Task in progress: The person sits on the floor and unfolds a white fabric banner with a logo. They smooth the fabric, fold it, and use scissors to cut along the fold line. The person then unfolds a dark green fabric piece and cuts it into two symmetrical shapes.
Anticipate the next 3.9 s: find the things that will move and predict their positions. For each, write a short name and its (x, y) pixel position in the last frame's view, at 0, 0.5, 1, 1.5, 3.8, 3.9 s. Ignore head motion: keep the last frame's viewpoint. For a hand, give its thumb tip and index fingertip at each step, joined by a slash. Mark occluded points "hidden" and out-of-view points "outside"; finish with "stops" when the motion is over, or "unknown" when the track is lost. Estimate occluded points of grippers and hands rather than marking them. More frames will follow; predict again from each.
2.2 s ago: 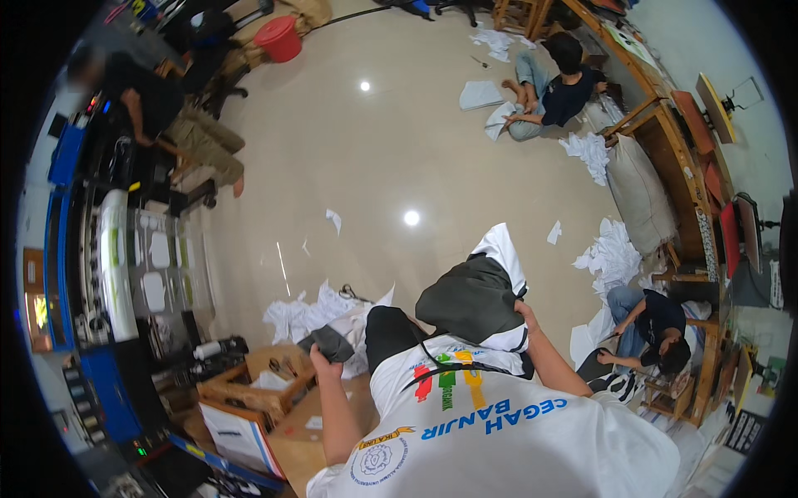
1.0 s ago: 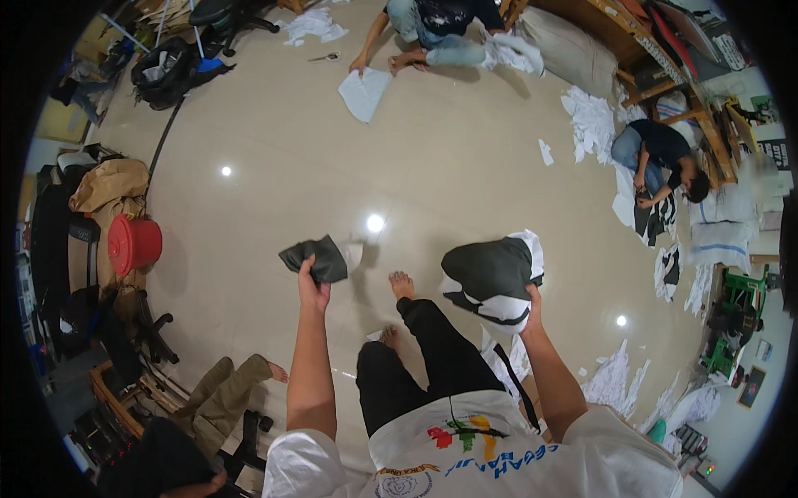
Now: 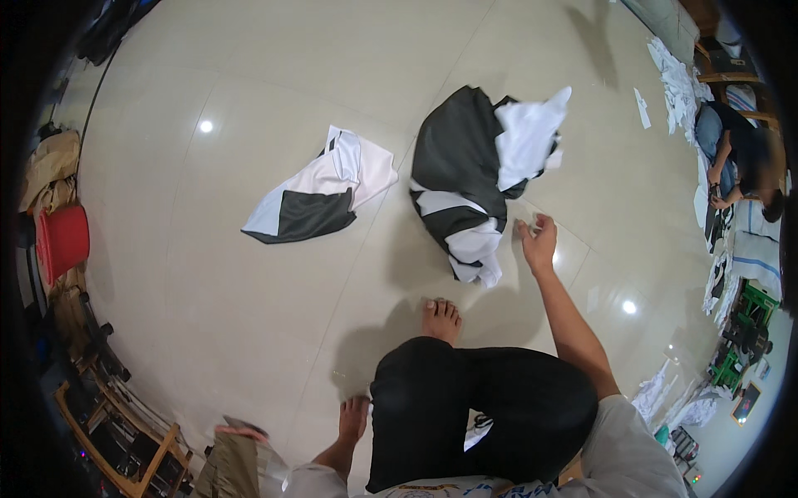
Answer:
large white and green PLAYCE printed fabric: (471, 174) (471, 174) (471, 174) (462, 168) (574, 345) (574, 345)
small cream, white and green fabric piece: (324, 193) (324, 193) (324, 193) (226, 157) (280, 371) (280, 371)
crumpled white and green fabric sheet: (524, 137) (524, 137) (524, 137) (508, 137) (494, 166) (505, 146)
left hand: (367, 410)/(365, 399) (356, 398)/(350, 394) (302, 276)/(280, 251) (230, 153)/(221, 141) unknown
right hand: (523, 219)/(536, 217) (521, 230)/(532, 224) (515, 230)/(527, 226) (491, 224)/(499, 223) (484, 312)/(556, 232) (501, 287)/(537, 239)

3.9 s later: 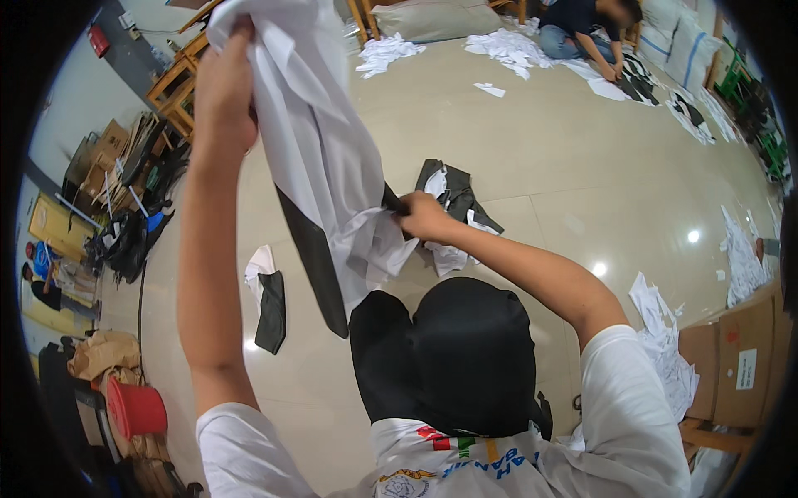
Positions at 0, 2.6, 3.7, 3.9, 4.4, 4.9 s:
large white and green PLAYCE printed fabric: (454, 203) (366, 166) (434, 277) stops
small cream, white and green fabric piece: (267, 299) (267, 299) (259, 330) (256, 343) (239, 317) (243, 270)
crumpled white and green fabric sheet: (322, 168) (305, 306) stops
small pale grey and green fabric piece: hidden (398, 247) (431, 211) (416, 206) (439, 118) (517, 117)
left hand: (241, 36)/(255, 39) (190, 127)/(204, 98) (261, 349)/(248, 347) (262, 347)/(256, 346) (207, 330)/(214, 331) (187, 235)/(190, 229)

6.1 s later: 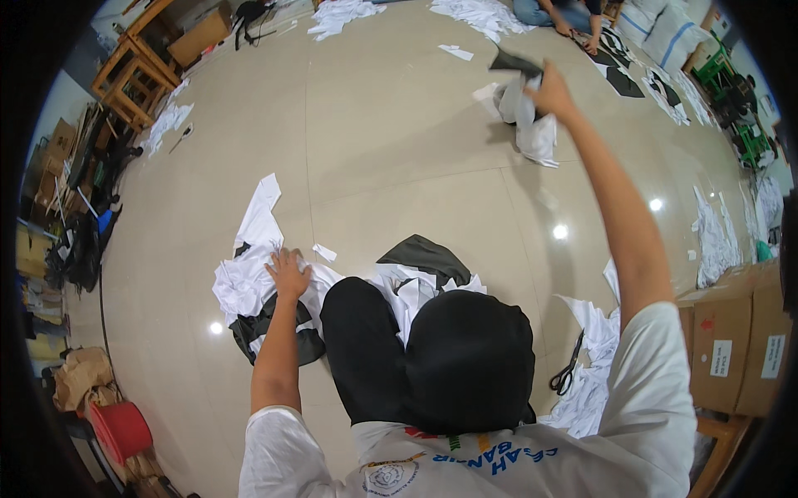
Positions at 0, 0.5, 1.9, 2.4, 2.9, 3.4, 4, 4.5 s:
large white and green PLAYCE printed fabric: (421, 271) (410, 292) (418, 290) (405, 284) (432, 275) (459, 227) (450, 245) (413, 167)
crumpled white and green fabric sheet: (264, 289) (261, 343) (260, 331) (287, 352) (284, 383) stops
small pale grey and green fabric piece: (526, 106) (502, 141) stops
left hand: (311, 270)/(296, 251) (270, 350)/(258, 347) (247, 310)/(224, 312) (287, 362)/(277, 346) (398, 294)/(380, 267) (380, 257)/(382, 249) (300, 212)/(304, 195) (400, 109)/(402, 88)
right hand: (523, 87)/(538, 59) (439, 304)/(440, 280) (609, 288)/(602, 288) (433, 308)/(443, 288) (450, 259)/(444, 235) (613, 191)/(596, 168) (522, 193)/(517, 159) (439, 232)/(438, 152)

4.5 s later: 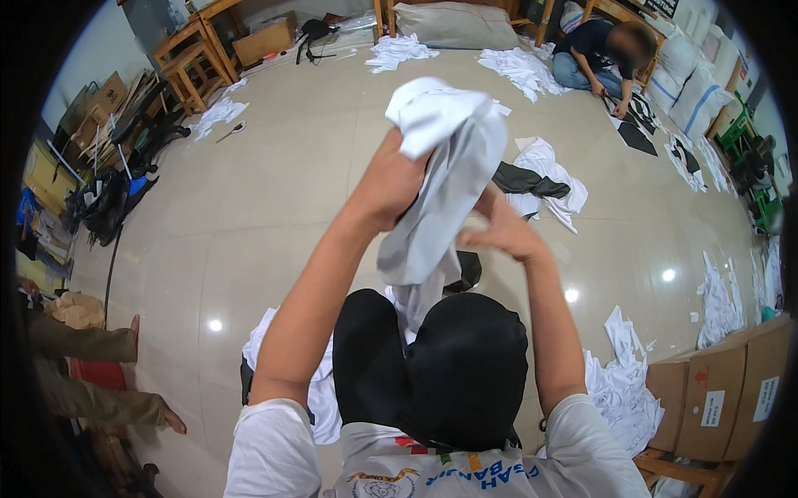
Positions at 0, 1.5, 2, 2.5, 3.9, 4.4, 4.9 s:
large white and green PLAYCE printed fabric: (439, 187) (348, 153) (320, 101) (364, 86) (373, 236) (425, 245) (402, 253)
right hand: (453, 241)/(462, 177) (417, 187)/(391, 160) (511, 59)/(502, 56) (734, 67)/(714, 32) (398, 277)/(374, 262) (594, 174)/(571, 164) (467, 290)/(472, 274)

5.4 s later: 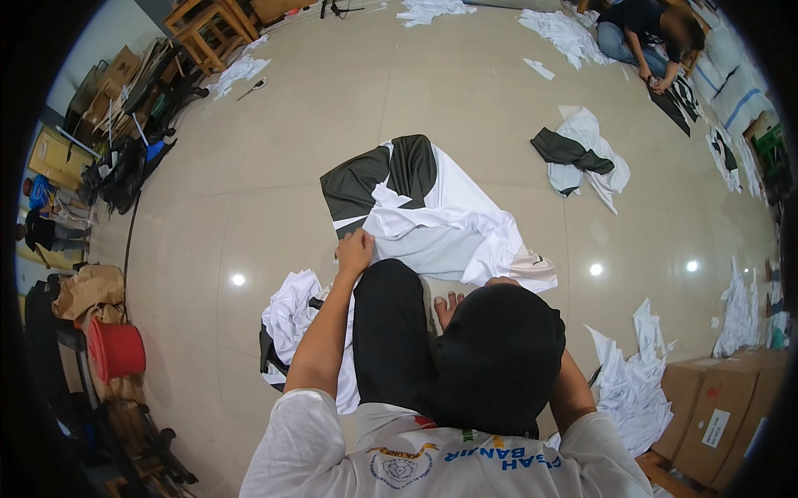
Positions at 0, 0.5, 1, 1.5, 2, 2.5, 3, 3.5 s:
large white and green PLAYCE printed fabric: (424, 218) (420, 209) (533, 234) (469, 102) (487, 39) (434, 150) (420, 180) (417, 181)
left hand: (372, 238)/(363, 236) (470, 281)/(463, 261) (386, 221)/(395, 210) outside (105, 82)/(106, 58) (261, 219)/(266, 199) (317, 257)/(314, 255) (308, 263)/(289, 262)
right hand: (471, 309)/(471, 292) (456, 284)/(460, 274) (651, 223)/(653, 197) (630, 71)/(636, 61) (720, 147)/(724, 138) (573, 221)/(575, 215) (549, 255)/(552, 249) (532, 254)/(537, 244)

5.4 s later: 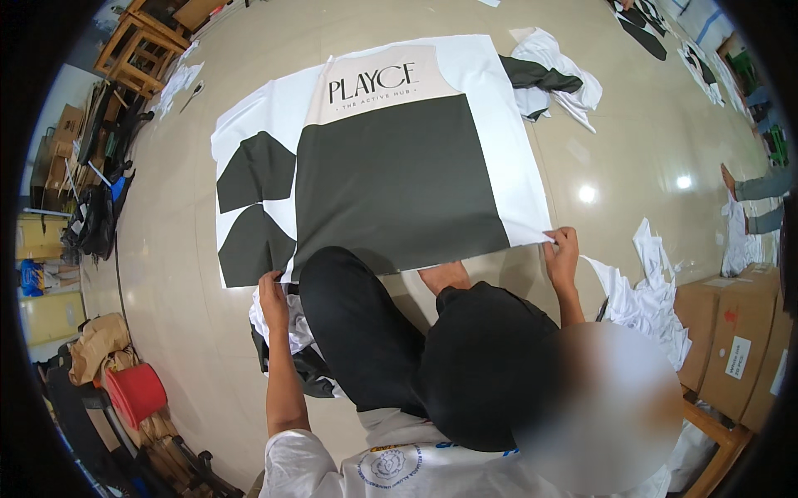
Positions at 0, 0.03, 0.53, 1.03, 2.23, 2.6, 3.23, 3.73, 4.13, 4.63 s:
large white and green PLAYCE printed fabric: (384, 168) (382, 171) (388, 171) (394, 140) (401, 146) (401, 147) (388, 176) (383, 171) (386, 148) (386, 146)
small cream, white and green fabric piece: (561, 65) (561, 65) (561, 65) (561, 65) (561, 65) (561, 65) (550, 65) (569, 72) (584, 76) (584, 76)
small pale grey and green fabric piece: (536, 81) (536, 81) (536, 81) (536, 81) (536, 81) (536, 81) (545, 82) (563, 89) stops
left hand: (275, 284)/(277, 273) (275, 286)/(277, 275) (265, 286)/(268, 275) (257, 184)/(260, 179) (274, 172)/(271, 171) (268, 163)/(264, 158) (241, 172)/(227, 168) (240, 182)/(222, 182) (276, 234)/(266, 247) (258, 222)/(262, 221)
right hand: (549, 244)/(548, 234) (548, 249)/(547, 238) (550, 264)/(552, 258) (522, 141)/(526, 142) (517, 129)/(524, 127) (519, 128)/(526, 126) (519, 85)/(524, 77) (545, 109)/(553, 96) (536, 186)/(555, 187) (530, 184)/(540, 186)

